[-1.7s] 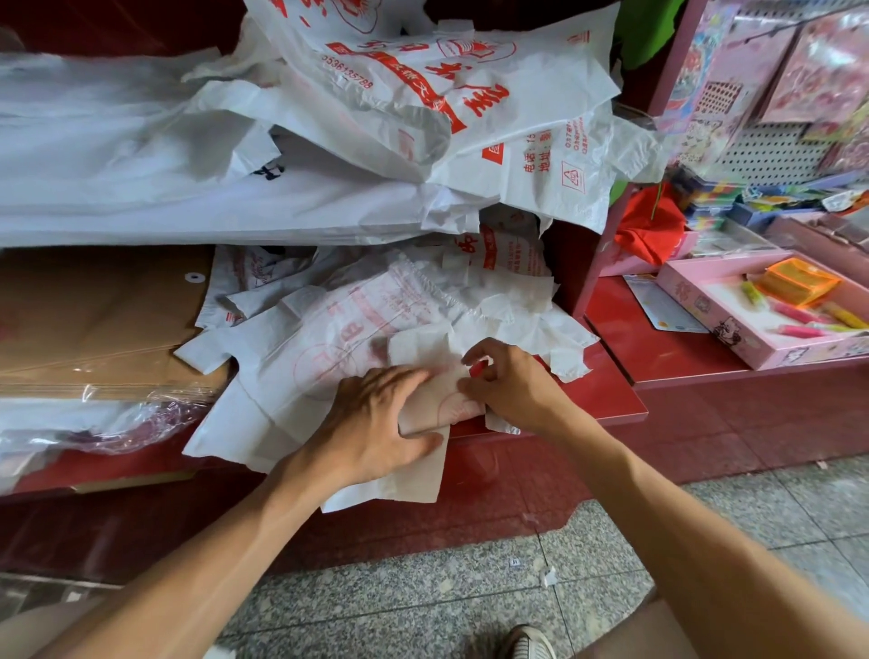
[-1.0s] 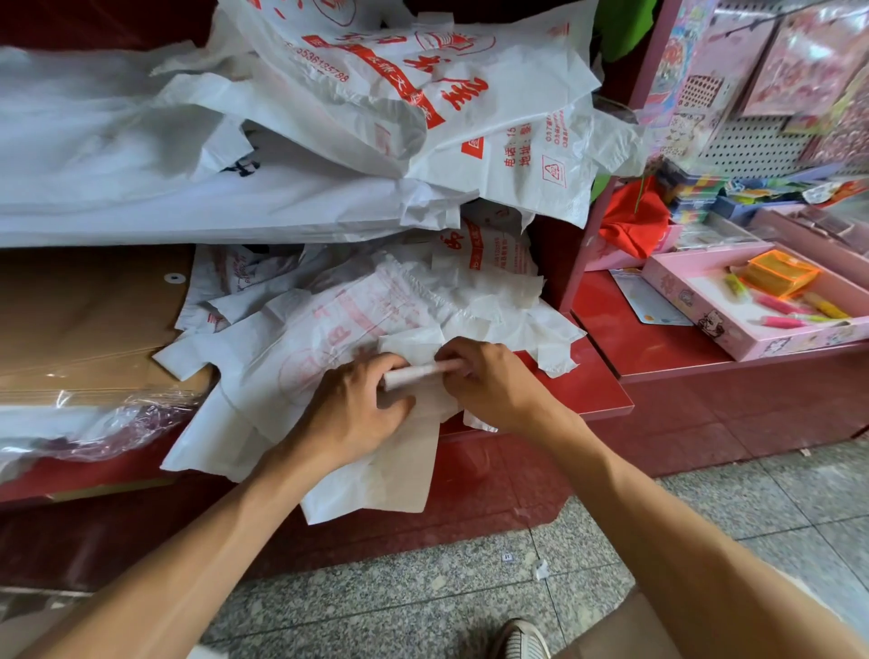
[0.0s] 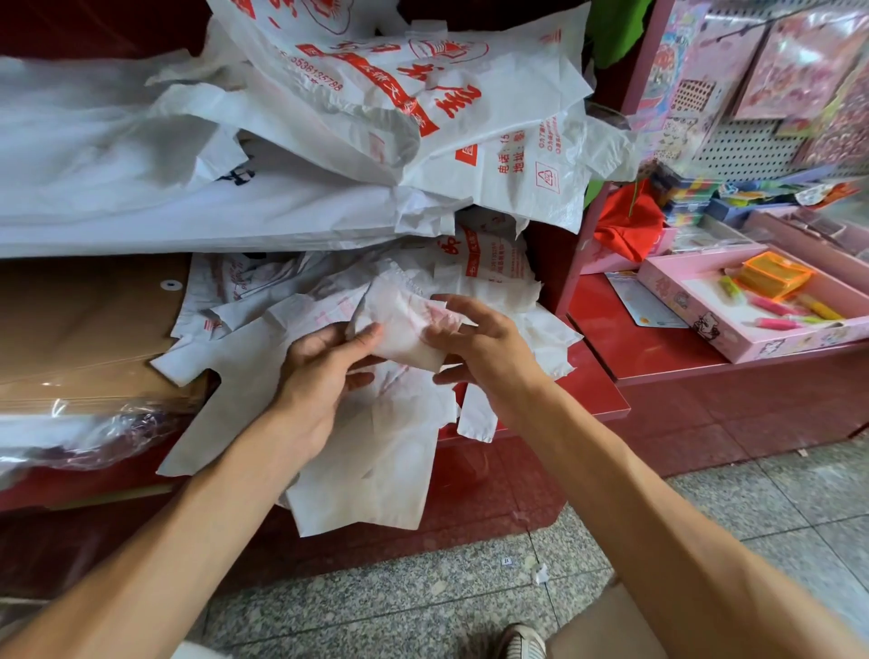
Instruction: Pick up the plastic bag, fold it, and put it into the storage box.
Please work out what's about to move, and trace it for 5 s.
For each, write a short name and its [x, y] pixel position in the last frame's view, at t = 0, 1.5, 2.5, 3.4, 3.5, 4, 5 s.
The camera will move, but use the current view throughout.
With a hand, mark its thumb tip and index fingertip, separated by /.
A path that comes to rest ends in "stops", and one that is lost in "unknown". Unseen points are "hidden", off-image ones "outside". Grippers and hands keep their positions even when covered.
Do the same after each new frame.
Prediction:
white plastic bag with red print: [323, 311] [323, 311] [323, 311] [323, 311] [323, 311] [323, 311] [363, 344]

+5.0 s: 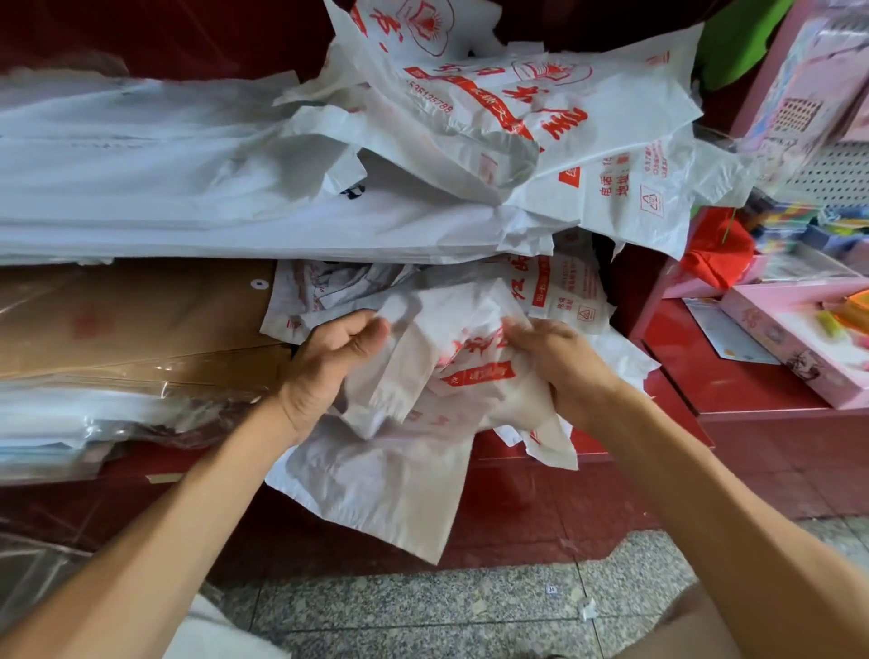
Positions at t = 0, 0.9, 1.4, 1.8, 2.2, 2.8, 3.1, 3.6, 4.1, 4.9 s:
white plastic bag with red print: [448, 356] [530, 323] [511, 363] [496, 373] [491, 385] [466, 415] [442, 428] [421, 436] [429, 446] [426, 446]
left hand: [406, 341]/[409, 329] [427, 375]/[401, 364] [447, 362]/[406, 312] [448, 357]/[414, 311] [457, 349]/[441, 311] [381, 355]/[382, 301] [387, 342]/[370, 283] [382, 372]/[397, 331] [420, 402]/[414, 375] [392, 380]/[361, 330]
right hand: [502, 327]/[489, 345] [572, 322]/[582, 332] [567, 355]/[565, 365] [540, 372]/[522, 365] [543, 397]/[522, 381] [515, 370]/[514, 370] [495, 386]/[492, 360] [481, 371]/[483, 341] [493, 364]/[489, 301] [474, 382]/[484, 363]

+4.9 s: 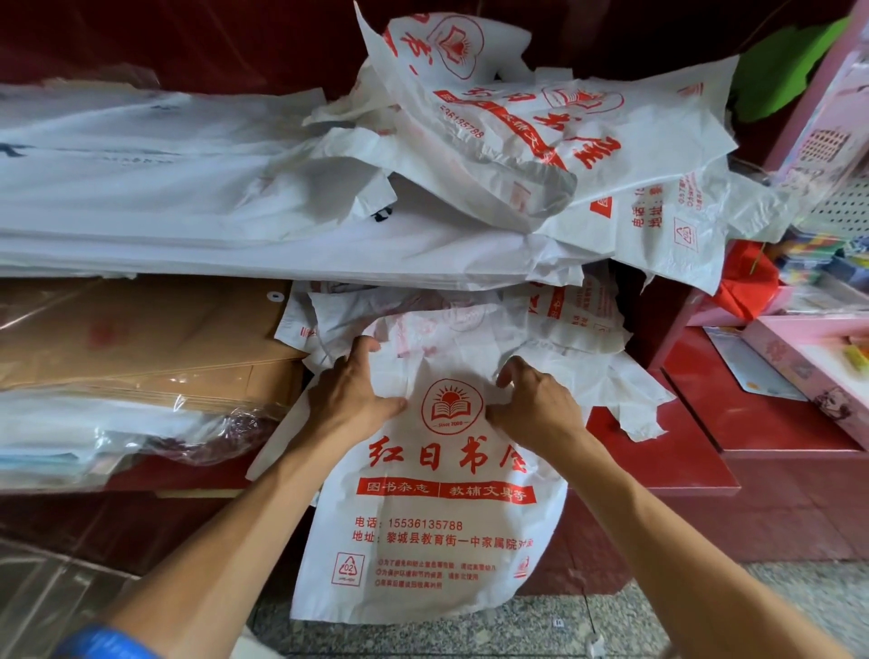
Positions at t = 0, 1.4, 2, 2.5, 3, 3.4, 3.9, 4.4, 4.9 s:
white plastic bag with red print: [437, 469] [468, 432] [469, 381] [468, 376] [491, 391] [487, 398] [482, 399] [483, 394] [477, 391]
left hand: [406, 400]/[376, 347] [482, 489]/[480, 423] [478, 436]/[479, 393] [443, 494]/[444, 377] [442, 427]/[454, 416] [393, 427]/[385, 434] [383, 420]/[370, 407] [463, 434]/[478, 398] [466, 455]/[456, 391]
right hand: [490, 406]/[500, 386] [543, 376]/[549, 319] [521, 504]/[482, 422] [555, 421]/[552, 436] [596, 437]/[599, 452] [575, 411]/[598, 434] [577, 410]/[588, 425] [553, 390]/[556, 373] [514, 453]/[521, 391]

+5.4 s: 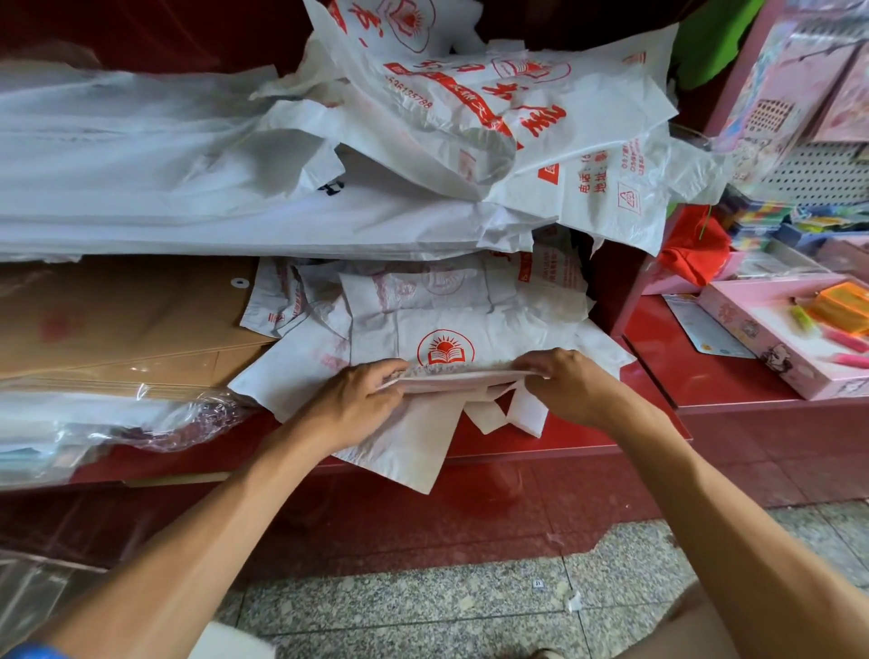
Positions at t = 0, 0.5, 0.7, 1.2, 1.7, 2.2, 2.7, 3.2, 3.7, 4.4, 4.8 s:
white plastic bag with red print: [445, 353] [448, 344] [450, 348] [446, 363] [449, 361] [440, 360] [458, 332] [457, 368] [460, 350] [469, 355] [454, 362]
left hand: [398, 385]/[410, 355] [370, 358]/[368, 366] [371, 369]/[362, 376] [362, 386]/[352, 384] [421, 391]/[430, 359] [404, 389]/[397, 348] [401, 387]/[388, 351] [381, 370]/[381, 361] [393, 363]/[397, 351] [385, 334]/[388, 340] [399, 377]/[386, 356]
right hand: [534, 378]/[509, 372] [547, 339]/[542, 353] [544, 354]/[550, 371] [540, 368]/[542, 357] [489, 355]/[483, 354] [501, 383]/[486, 345] [549, 337]/[547, 351] [543, 353]/[543, 345] [538, 359]/[526, 333] [548, 322]/[546, 327] [539, 332]/[554, 296]

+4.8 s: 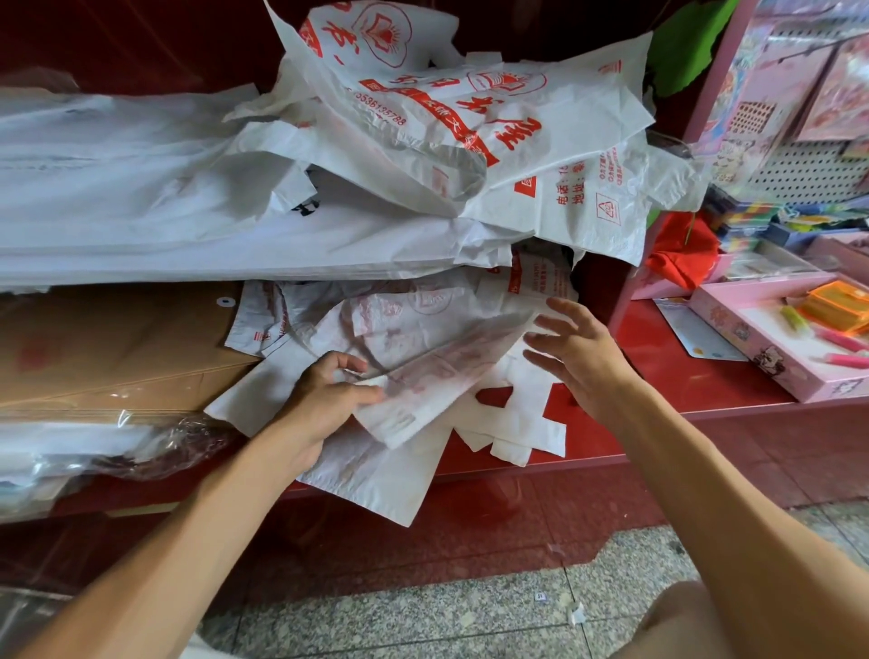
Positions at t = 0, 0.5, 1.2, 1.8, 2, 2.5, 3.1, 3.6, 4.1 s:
white plastic bag with red print: [441, 376] [435, 371] [438, 365] [435, 374] [435, 379] [436, 374] [441, 390] [442, 389] [436, 398]
left hand: [386, 394]/[373, 373] [411, 400]/[420, 390] [429, 398]/[394, 426] [422, 406]/[403, 418] [439, 422]/[419, 374] [418, 405]/[412, 408] [438, 429]/[427, 383] [419, 412]/[427, 384] [420, 403]/[397, 402]
right hand: [527, 344]/[541, 306] [517, 356]/[505, 309] [451, 449]/[443, 394] [463, 379]/[470, 394] [459, 383]/[463, 372] [479, 406]/[458, 383] [469, 398]/[467, 376] [482, 404]/[459, 377] [461, 385]/[472, 384]

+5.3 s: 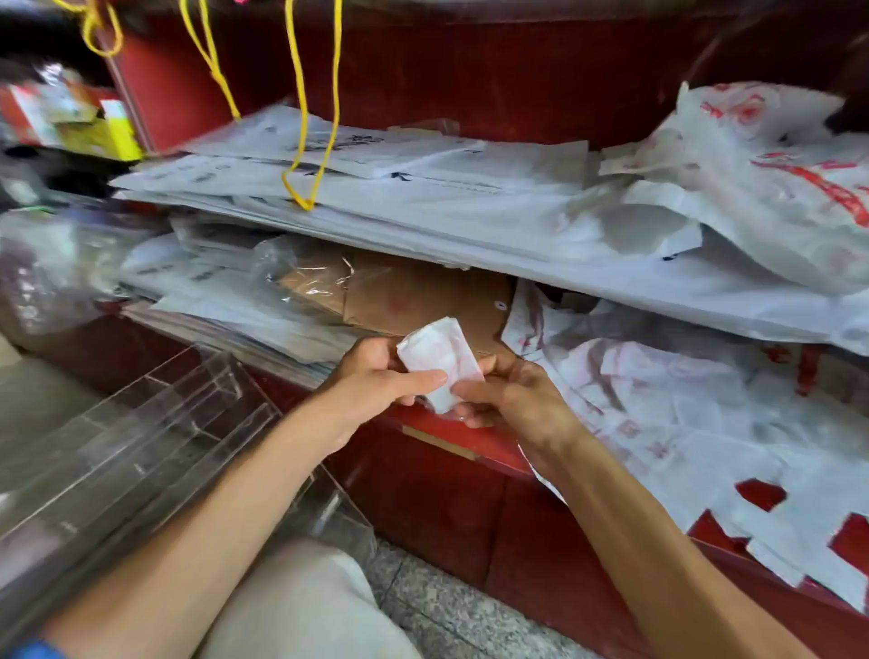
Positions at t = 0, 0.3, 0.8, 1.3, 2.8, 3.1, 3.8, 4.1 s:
white plastic bag with red print: [440, 361] [160, 412] outside outside hidden hidden hidden hidden
left hand: [430, 376]/[422, 368] [159, 425]/[160, 414] outside outside [439, 449]/[443, 372] [597, 454]/[600, 409] [656, 468]/[648, 421] [659, 461]/[652, 417]
right hand: [438, 392]/[449, 383] [192, 425]/[189, 413] outside outside [473, 428]/[484, 378] [682, 495]/[690, 453] [675, 432]/[680, 410] [688, 430]/[702, 397]

